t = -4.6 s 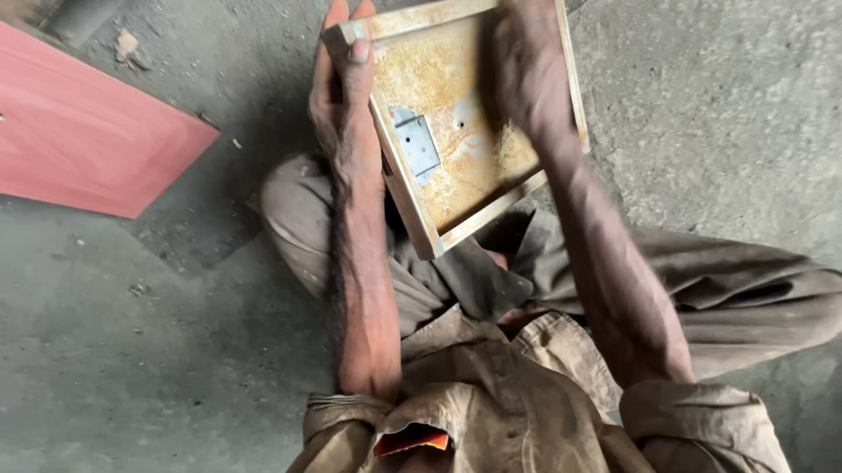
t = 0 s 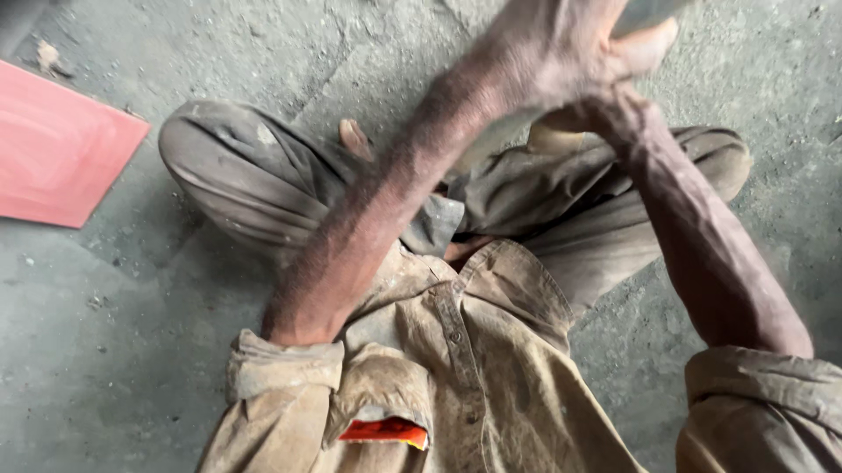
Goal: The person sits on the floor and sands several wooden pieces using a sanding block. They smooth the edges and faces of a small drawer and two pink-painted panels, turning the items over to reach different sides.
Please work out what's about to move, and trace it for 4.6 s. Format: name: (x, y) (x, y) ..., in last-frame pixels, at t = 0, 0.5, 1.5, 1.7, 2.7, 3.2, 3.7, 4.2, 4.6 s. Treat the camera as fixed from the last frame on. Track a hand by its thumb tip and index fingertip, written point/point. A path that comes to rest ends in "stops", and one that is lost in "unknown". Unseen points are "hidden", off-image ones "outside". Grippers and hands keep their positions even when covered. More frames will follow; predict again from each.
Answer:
tray-shaped panel with pink face and rusty yellow inside: (553, 85) (554, 73) (481, 3) (489, 7) (457, 45) (438, 53) (424, 54) (432, 47) (421, 36)
right hand: (544, 84)/(546, 56) (536, 101)/(539, 77) outside outside outside (445, 44)/(461, 45) (435, 52)/(438, 57) (417, 54)/(433, 41) (439, 23)/outside

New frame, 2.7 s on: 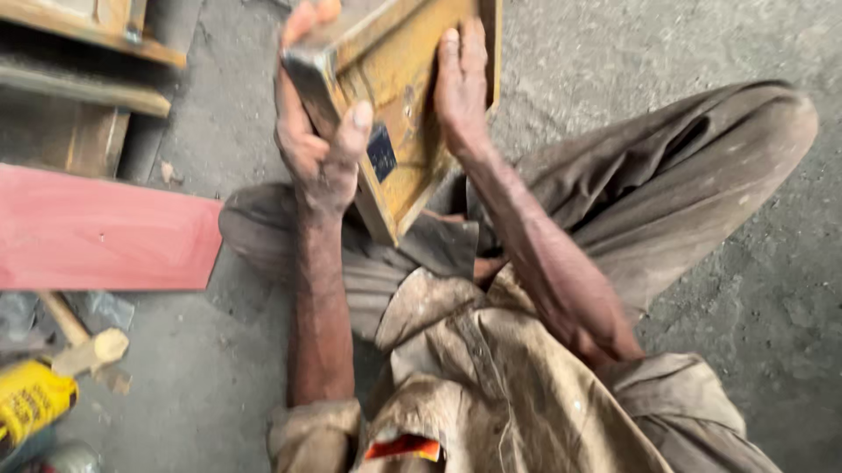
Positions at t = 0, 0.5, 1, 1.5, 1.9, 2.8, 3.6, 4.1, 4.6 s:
tray-shaped panel with pink face and rusty yellow inside: (401, 99) (399, 104) (389, 108) (392, 101) (383, 93) (389, 76) (370, 64) (387, 97) (392, 111)
left hand: (368, 107)/(314, 23) (350, 137)/(290, 63) (328, 127)/(267, 50) (336, 116)/(272, 34) (320, 102)/(257, 24) (327, 84)/(279, 24) (322, 85)/(292, 36) (345, 96)/(305, 47) (363, 119)/(306, 58)
right hand: (455, 24)/outside (438, 75)/(463, 66) (432, 84)/(446, 83) (417, 91)/(433, 72) (423, 61)/(444, 27) (405, 77)/(368, 41) (396, 118)/(364, 83) (429, 37)/(433, 1) (447, 34)/(468, 16)

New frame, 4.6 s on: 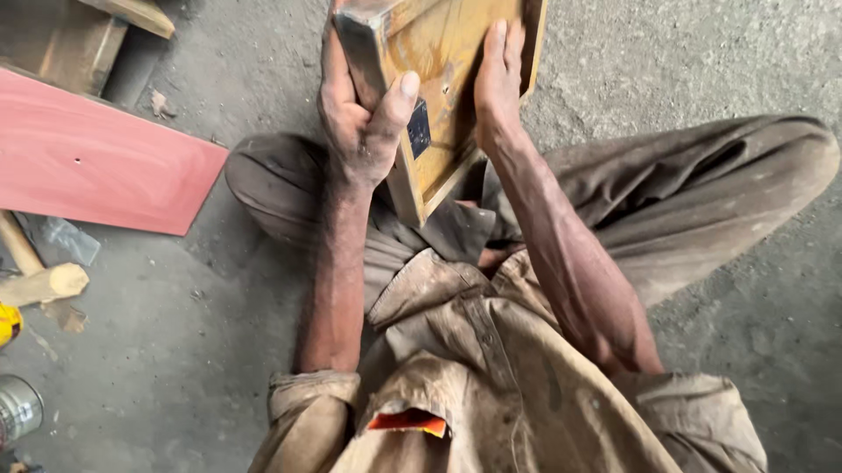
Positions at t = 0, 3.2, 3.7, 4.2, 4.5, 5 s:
tray-shaped panel with pink face and rusty yellow inside: (441, 81) (459, 71) (456, 72) (453, 74) (459, 56) (464, 42)
left hand: (410, 84)/(362, 5) (405, 67)/(398, 63) unknown
right hand: (496, 12)/outside (484, 105)/(465, 81) (459, 112)/(436, 62) (460, 109)/(441, 63) (484, 99)/(467, 54) (418, 99)/(397, 36)

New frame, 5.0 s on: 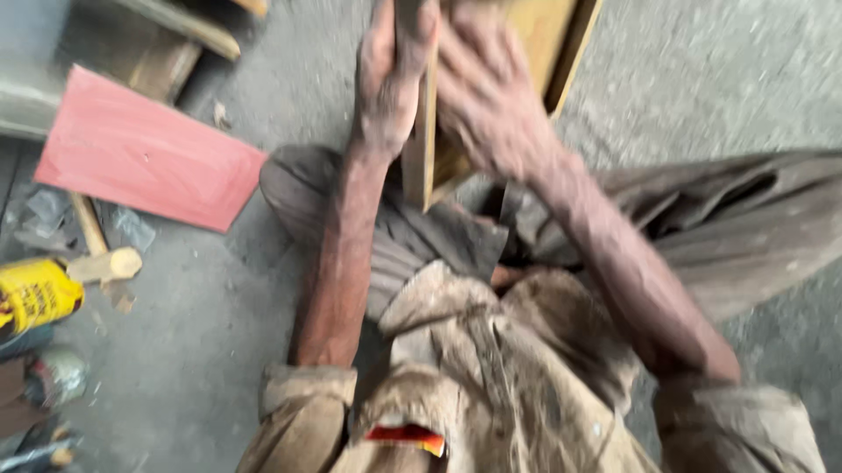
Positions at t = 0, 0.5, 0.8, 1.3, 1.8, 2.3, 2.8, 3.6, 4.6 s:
tray-shaped panel with pink face and rusty yellow inside: (480, 66) (474, 81) (467, 102) (483, 96) (470, 78) (484, 92) (492, 100) (462, 118) (452, 88)
brown sandpaper piece: hidden hidden hidden (448, 151) (488, 103) (527, 55) (564, 10) hidden hidden
left hand: (418, 37)/outside (413, 29)/outside (412, 35)/(431, 46) (407, 31)/(420, 43) (429, 52)/outside (465, 106)/(433, 23) (465, 134)/(430, 51) (431, 133)/(388, 60) (407, 107)/(368, 38)
right hand: (440, 119)/(422, 60) (471, 65)/(458, 11) (475, 113)/(456, 72) (472, 196)/(450, 165) (492, 80)/(514, 18) (552, 12)/outside (554, 31)/(547, 12) (520, 88)/(528, 78) (465, 85)/(465, 26)

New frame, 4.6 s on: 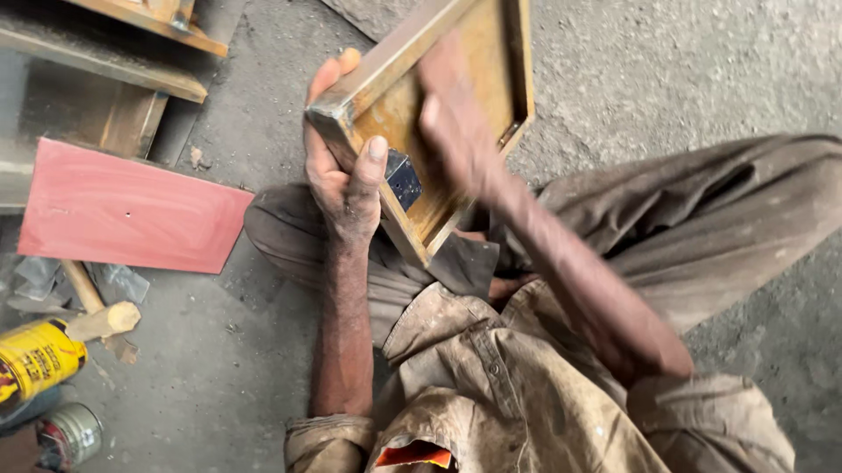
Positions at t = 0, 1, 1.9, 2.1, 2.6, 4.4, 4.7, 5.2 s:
tray-shaped panel with pink face and rusty yellow inside: (421, 118) (474, 95) (508, 132) (539, 128) (556, 119) (495, 123) (452, 95) (398, 109)
brown sandpaper piece: hidden (460, 136) (563, 151) hidden hidden (589, 136) (610, 131) (596, 140)
left hand: (378, 144)/(329, 78) (432, 150)/(393, 61) (497, 177)/(472, 94) (524, 200)/(517, 114) (552, 220)/(543, 112) (524, 84)/outside (390, 29)/outside (298, 102)/(226, 71)
right hand: (435, 108)/(427, 48) (486, 73)/(469, 54) (553, 152)/(539, 134) (522, 204)/(500, 183) (519, 198)/(509, 182) (594, 126)/(587, 108) (621, 136)/(616, 116) (607, 143)/(603, 124)

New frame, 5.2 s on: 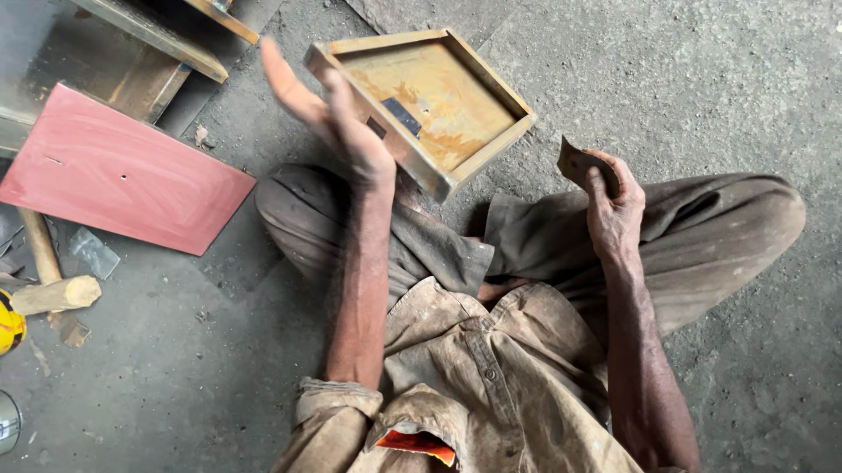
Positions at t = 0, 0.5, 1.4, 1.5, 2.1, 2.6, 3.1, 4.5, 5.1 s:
tray-shaped panel with pink face and rusty yellow inside: (424, 108) (450, 78) (468, 114) (469, 112) (476, 114) (479, 127) (476, 127) (497, 131) (485, 118)
brown sandpaper piece: (584, 167) (583, 166) (629, 164) (626, 165) (548, 116) hidden hidden hidden hidden
left hand: (338, 85)/(273, 49) (444, 106)/(456, 78) (365, 85)/(389, 89) (367, 96)/(392, 91) (367, 123)/(410, 107) (381, 134)/(413, 121) (386, 138)/(422, 123) (426, 170)/(417, 140) (394, 132)/(423, 114)
right hand: (594, 170)/(591, 154) (593, 167)/(592, 152) (649, 170)/(655, 149) (647, 168)/(655, 146) (531, 151)/(557, 110) (461, 200)/(461, 158) (514, 83)/(547, 42) (397, 132)/(397, 81) (535, 121)/(565, 84)

